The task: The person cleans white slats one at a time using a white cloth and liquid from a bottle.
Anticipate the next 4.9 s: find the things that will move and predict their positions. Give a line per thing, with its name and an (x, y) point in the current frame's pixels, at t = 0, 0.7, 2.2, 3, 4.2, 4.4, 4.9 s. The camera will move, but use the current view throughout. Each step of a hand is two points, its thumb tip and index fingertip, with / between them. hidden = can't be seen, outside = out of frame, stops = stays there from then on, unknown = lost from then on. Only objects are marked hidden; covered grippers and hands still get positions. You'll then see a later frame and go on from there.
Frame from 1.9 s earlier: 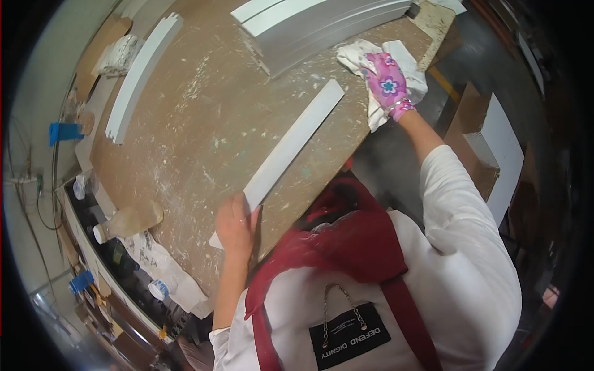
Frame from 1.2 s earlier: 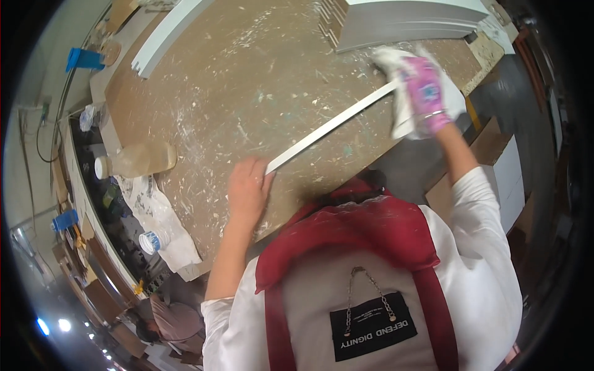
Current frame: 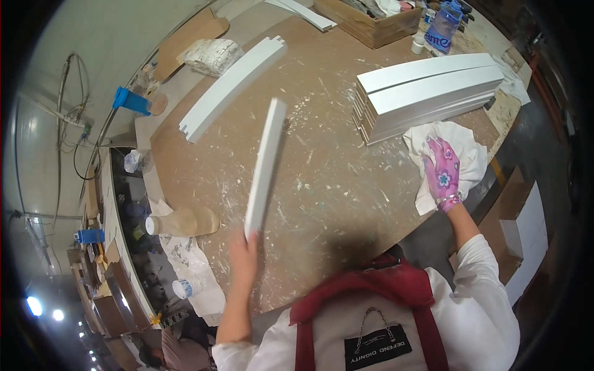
white slat: (265, 172) (238, 82) (193, 166) stops
white slat: (441, 84) (441, 84) (392, 198) (384, 205) (383, 205) (391, 197) (374, 208)
white cloth: (447, 156) (450, 155) (463, 153) (392, 196) (413, 193) (373, 211) (460, 160)
left hand: (254, 233)/(251, 231) (272, 94)/(264, 81) (329, 238)/(322, 219) (323, 239)/(306, 212) (318, 251)/(310, 228) (322, 245)/(313, 229) (310, 251)/(304, 232)
right hand: (428, 159)/(432, 141) (427, 163)/(431, 144) (435, 153)/(435, 142) (365, 221)/(358, 213) (417, 182)/(415, 166) (346, 222)/(341, 213) (471, 139)/(466, 132)

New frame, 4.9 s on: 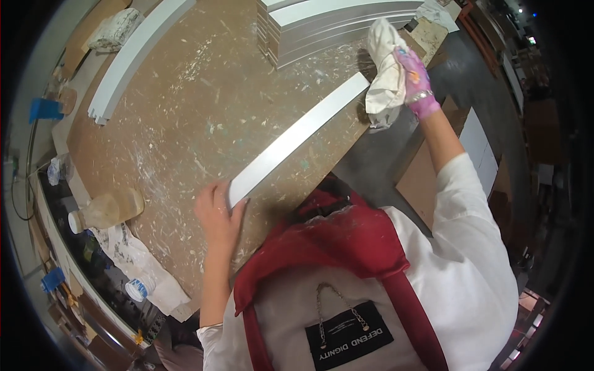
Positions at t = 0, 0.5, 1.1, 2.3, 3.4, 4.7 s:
white slat: (299, 133) (271, 156) (283, 147) (240, 156) (266, 128) (266, 128)
white cloth: (386, 72) (315, 148) (321, 94) (360, 90) (249, 164) (307, 126)
clear bottle with white cap: (108, 210) (108, 210) (108, 210) (108, 210) (205, 184) (101, 191)
left hand: (241, 200)/(228, 180) (299, 151)/(303, 143) (240, 205)/(223, 191) (180, 217)/(199, 220) (192, 199)/(182, 171) (118, 185)/(95, 191)
right hand: (395, 49)/(388, 45) (321, 147)/(314, 121) (329, 101)/(320, 84) (378, 75)/(362, 68) (267, 154)/(250, 132) (336, 136)/(327, 115)

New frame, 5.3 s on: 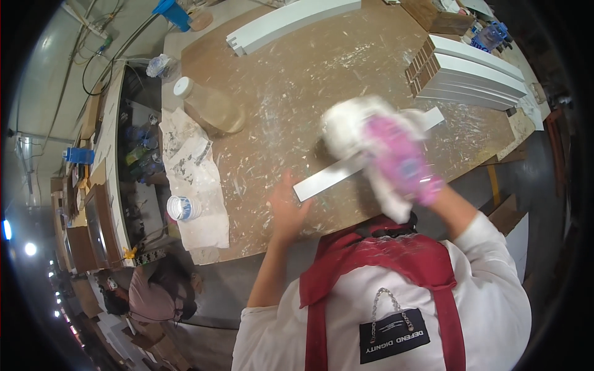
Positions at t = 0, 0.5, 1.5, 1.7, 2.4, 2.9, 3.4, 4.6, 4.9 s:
white slat: (357, 161) (373, 152) (375, 162) (379, 160) (385, 159) (383, 161) (390, 158) (381, 162) (366, 168)
white cloth: (369, 139) (352, 144) (411, 131) (417, 125) (464, 129) (443, 126) (450, 129) (476, 133) (390, 152)
left hand: (310, 200)/(284, 171) (311, 198)/(289, 171) (297, 211)/(291, 189) (297, 210)/(290, 188) (298, 211)/(290, 190) (297, 212)/(290, 191) (298, 209)/(293, 188) (298, 209)/(289, 188) (297, 204)/(282, 180)
right hand: (367, 157)/(360, 142) (353, 177)/(348, 166) (408, 137)/(406, 126) (413, 135)/(411, 126) (457, 130)/(456, 120) (443, 129)/(441, 116) (444, 126)/(444, 114) (467, 123)/(468, 108) (378, 170)/(377, 155)

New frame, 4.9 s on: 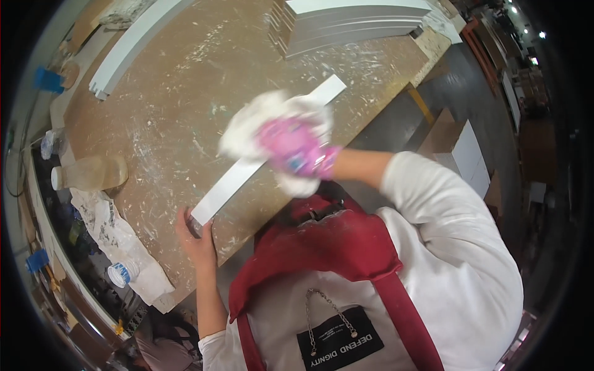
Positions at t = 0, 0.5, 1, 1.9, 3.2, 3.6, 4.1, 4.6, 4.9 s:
white slat: (255, 160) (256, 158) (251, 156) (244, 154) (209, 195) (243, 153) (240, 155) (236, 157) (235, 149)
white cloth: (277, 130) (283, 121) (233, 150) (224, 103) (209, 169) (164, 182) (174, 212) (245, 123) (195, 175)
left hand: (208, 223)/(183, 208) (215, 218)/(180, 201) (215, 215)/(178, 197) (260, 200)/(248, 182) (311, 148)/(286, 114) (299, 149)/(281, 121) (303, 145)/(287, 121) (201, 216)/(173, 195) (199, 204)/(173, 186)
right hand: (270, 154)/(263, 140) (283, 138)/(276, 128) (231, 171)/(228, 162) (212, 101)/(199, 91) (220, 187)/(210, 187) (160, 176)/(151, 168) (184, 222)/(172, 224) (250, 121)/(238, 111) (208, 200)/(197, 201)

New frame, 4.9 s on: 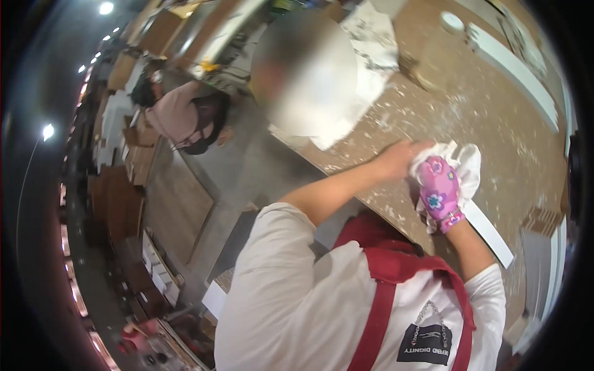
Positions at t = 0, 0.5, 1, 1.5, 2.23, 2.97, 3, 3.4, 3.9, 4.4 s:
white slat: (471, 211) (469, 206) (464, 217) (473, 226) (476, 215) (481, 221) (481, 220) (472, 213) stops
white cloth: (447, 176) (497, 267) (489, 284) (452, 188) (466, 199) (508, 275) (508, 278) (488, 269) (486, 230) (480, 233)
clear bottle with white cap: (439, 53) (439, 53) (439, 53) (439, 53) (439, 53) (439, 53) (439, 53) (439, 53) (487, 169) (492, 171)
left hand: (418, 179)/(431, 151) (422, 180)/(432, 160) (399, 182)/(412, 170) (404, 179)/(418, 147) (396, 172)/(409, 157) (442, 201)/(455, 186) (441, 196)/(454, 182) (415, 65)/(398, 34) (465, 154)/(486, 150) (473, 154)/(492, 169)
right hand: (426, 189)/(424, 179) (503, 264)/(513, 257) (497, 285)/(503, 279) (429, 198)/(433, 190) (455, 189)/(456, 186) (510, 265)/(514, 264) (513, 275)/(516, 274) (494, 284)/(496, 273) (489, 239)/(491, 228) (481, 243)/(482, 237)

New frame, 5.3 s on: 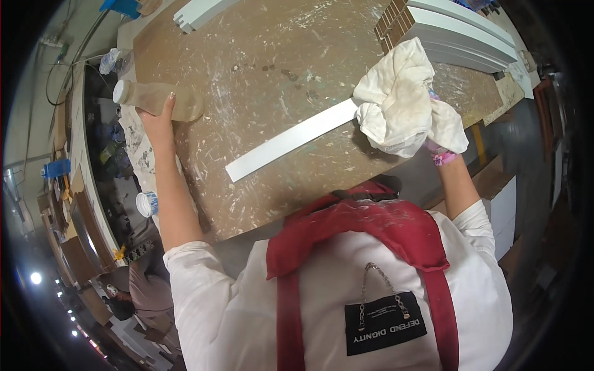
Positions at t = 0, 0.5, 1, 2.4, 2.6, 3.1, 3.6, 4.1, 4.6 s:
white slat: (309, 129) (341, 115) (335, 125) (315, 133) (238, 166) (273, 154) (239, 169) (274, 156) (317, 141)
white cloth: (401, 100) (378, 88) (358, 99) (282, 119) (255, 126) (272, 119) (266, 130) (247, 120) (257, 146)
left hand: (173, 93)/(146, 90) (274, 162)/(263, 140) (269, 165)/(261, 144) (274, 182)/(268, 160) (271, 181)/(266, 163) (271, 181)/(267, 169) (269, 180)/(265, 169) (268, 180)/(264, 170) (255, 176)/(243, 151)
right hand: (416, 115)/(414, 101) (358, 94)/(354, 85) (345, 118)/(342, 109) (274, 140)/(263, 132) (253, 149)/(243, 141) (262, 121)/(252, 115) (254, 153)/(246, 143) (244, 150)/(238, 143) (255, 171)/(248, 165)

